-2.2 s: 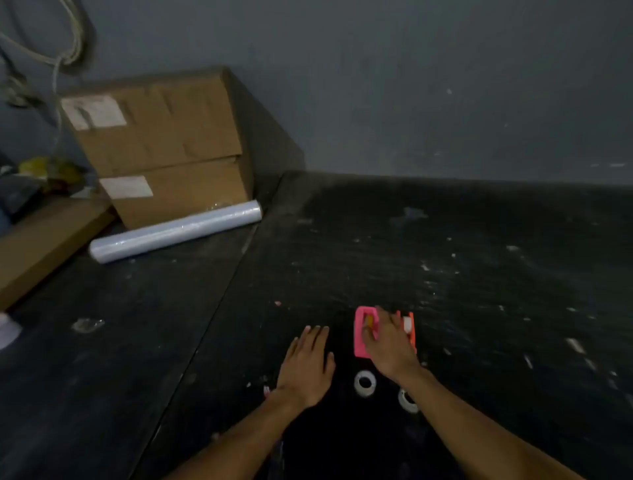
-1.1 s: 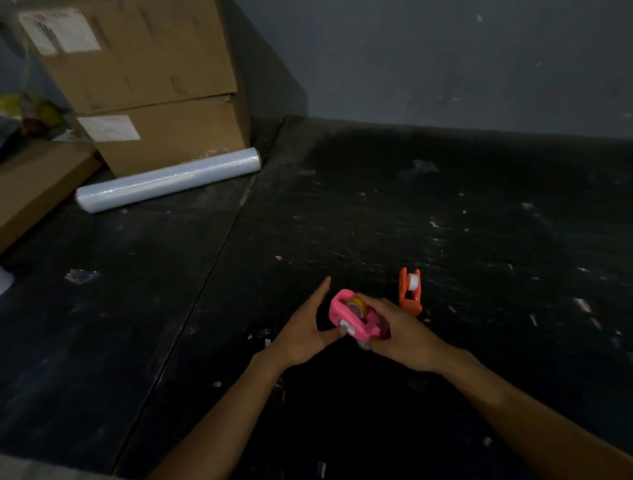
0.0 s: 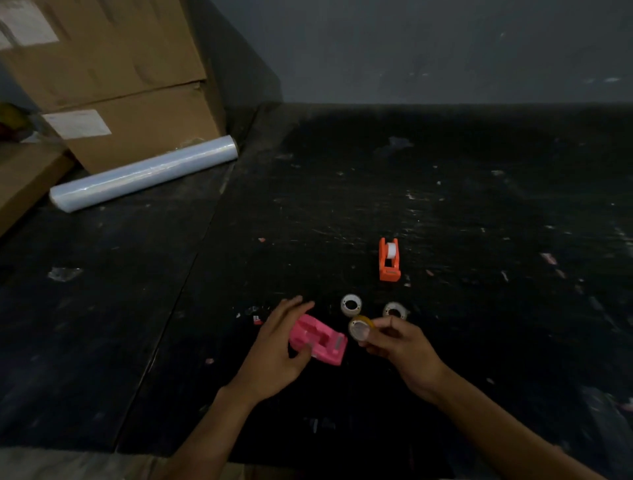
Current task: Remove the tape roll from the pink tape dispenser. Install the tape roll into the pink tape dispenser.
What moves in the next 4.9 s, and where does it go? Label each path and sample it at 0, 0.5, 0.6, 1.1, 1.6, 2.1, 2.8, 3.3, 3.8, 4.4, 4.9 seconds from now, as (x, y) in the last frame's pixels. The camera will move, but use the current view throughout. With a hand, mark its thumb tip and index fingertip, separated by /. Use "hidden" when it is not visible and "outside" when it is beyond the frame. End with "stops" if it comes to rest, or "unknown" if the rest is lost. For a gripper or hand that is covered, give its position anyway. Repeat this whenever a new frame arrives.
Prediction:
pink tape dispenser: (318, 339) (332, 334) (332, 334) (332, 334) (332, 334) (332, 334) (332, 334) (320, 337) (312, 338) (314, 337) (318, 339)
yellowish tape roll: (361, 328) (373, 334) (374, 333) (389, 357) stops
small gray tape spindle: (358, 330) (367, 335) (368, 333) (345, 306) (352, 296) (369, 284) (371, 278) (350, 286) hidden hidden hidden
clear tape roll: (395, 313) (395, 313) (395, 313) (395, 314) (392, 306) (377, 283) (374, 278) (351, 285) (315, 330) stops
left hand: (313, 346)/(315, 302) (368, 344)/(370, 330) (366, 340)/(367, 325) (345, 311)/(346, 295) (351, 300)/(353, 284) (365, 290)/(369, 273) (358, 289)/(360, 249) (316, 336)/(327, 294) (312, 346)/(316, 314) (309, 344)/(308, 308) (311, 344)/(309, 307)
right hand: (361, 331)/(360, 331) (380, 336)/(373, 338) (382, 338)/(376, 339) (399, 317)/(400, 315) (395, 300)/(398, 298) (391, 274)/(379, 268) (376, 276)/(378, 264) (351, 292)/(351, 276) (317, 336)/(315, 328) (324, 331)/(318, 320) (334, 326)/(331, 326)

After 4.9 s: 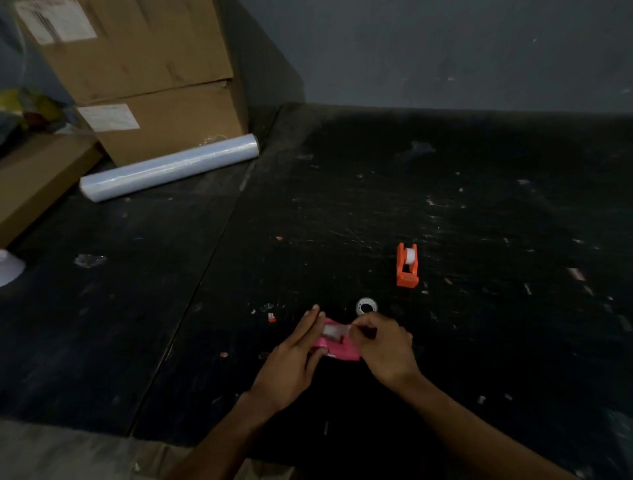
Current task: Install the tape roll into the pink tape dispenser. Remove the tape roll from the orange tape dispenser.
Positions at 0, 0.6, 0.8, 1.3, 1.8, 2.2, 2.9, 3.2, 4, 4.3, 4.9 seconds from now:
pink tape dispenser: (335, 340) (336, 339) (334, 337) (338, 318) (361, 250) (357, 258) stops
orange tape dispenser body with hub: (409, 266) (409, 266) (409, 266) (409, 266) (409, 266) (409, 266) (410, 267) (406, 273) (392, 326) (401, 323) (394, 322)
orange tape dispenser side cover: (400, 265) (400, 265) (400, 265) (400, 265) (400, 265) (400, 265) (403, 265) (396, 270) (382, 323) (355, 325) (319, 345)
clear tape roll: (333, 333) (332, 333) (328, 332) (340, 316) (367, 244) (360, 251) (361, 256) stops
thin white tape roll: (409, 256) (409, 256) (409, 256) (409, 256) (409, 256) (409, 256) (413, 258) (412, 263) (389, 310) (400, 307) (390, 305)
left hand: (325, 345)/(325, 308) (327, 349)/(323, 307) (318, 341)/(313, 301) (302, 301)/(301, 273) (324, 296)/(320, 273) (324, 295)/(320, 272) (325, 295)/(320, 273) (349, 289)/(352, 260) (387, 320)/(380, 288) (361, 325)/(358, 291) (333, 343)/(330, 302)
right hand: (350, 328)/(346, 329) (360, 337)/(364, 332) (371, 326)/(368, 305) (334, 335)/(336, 297) (352, 252)/(374, 239) (348, 251)/(375, 244) (401, 260)/(409, 260) (402, 263)/(412, 251) (396, 317)/(393, 299) (402, 316)/(403, 293) (395, 313)/(395, 290)

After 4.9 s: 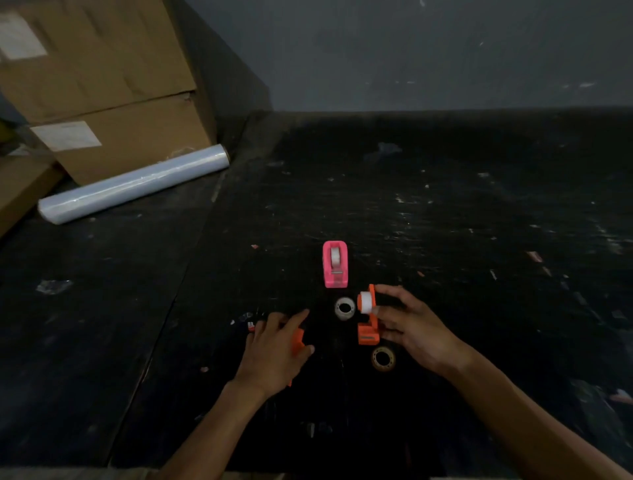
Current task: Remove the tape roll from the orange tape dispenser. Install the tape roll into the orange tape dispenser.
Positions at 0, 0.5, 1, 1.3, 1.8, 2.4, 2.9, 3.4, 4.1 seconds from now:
orange tape dispenser body with hub: (370, 318) (365, 335) (393, 309) (400, 307) (388, 309) (375, 315) (370, 319) (376, 314) (367, 305)
orange tape dispenser side cover: (297, 347) (290, 348) (290, 348) (290, 348) (290, 348) (290, 348) (290, 348) (292, 357) (347, 298)
clear tape roll: (344, 308) (344, 308) (344, 308) (344, 308) (350, 309) (365, 301) (365, 301) (374, 297) (363, 289)
thin white tape roll: (365, 302) (353, 321) (345, 364) stops
left hand: (313, 344)/(307, 304) (354, 324)/(352, 307) (349, 368)/(356, 348) (352, 340)/(351, 312) (352, 318)/(353, 297) (367, 307)/(367, 272) (368, 309)/(366, 275) (299, 364)/(310, 324) (347, 305)/(350, 267)
right hand: (370, 308)/(370, 287) (367, 328)/(362, 305) (398, 306)/(398, 284) (407, 303)/(406, 282) (391, 303)/(393, 282) (375, 310)/(375, 284) (372, 312)/(368, 287) (380, 307)/(380, 278) (369, 296)/(366, 267)

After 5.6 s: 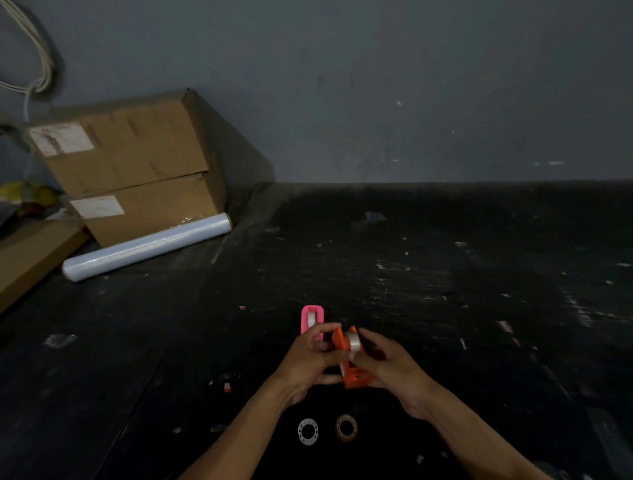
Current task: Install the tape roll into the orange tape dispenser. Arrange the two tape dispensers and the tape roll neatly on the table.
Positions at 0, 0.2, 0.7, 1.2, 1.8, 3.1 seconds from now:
orange tape dispenser body with hub: (357, 359) (364, 361) (363, 348) (356, 328) stops
orange tape dispenser side cover: (342, 356) (352, 355) (355, 346) (347, 324) (348, 330) (348, 330)
yellowish tape roll: (346, 428) (346, 428) (346, 428) (346, 428) (345, 426) (273, 332)
clear tape roll: (353, 342) (362, 346) (366, 340) (356, 322) stops
thin white tape roll: (308, 432) (308, 432) (308, 432) (308, 432) (308, 430) (247, 332)
left hand: (351, 355)/(345, 325) (354, 351)/(350, 330) (297, 365)/(296, 338) (286, 378)/(283, 353) (301, 411)/(304, 394) (246, 337)/(247, 322)
right hand: (347, 352)/(347, 330) (350, 376)/(345, 351) (351, 360)/(365, 339) (344, 338)/(363, 322) (338, 418)/(344, 389) (269, 335)/(272, 319)

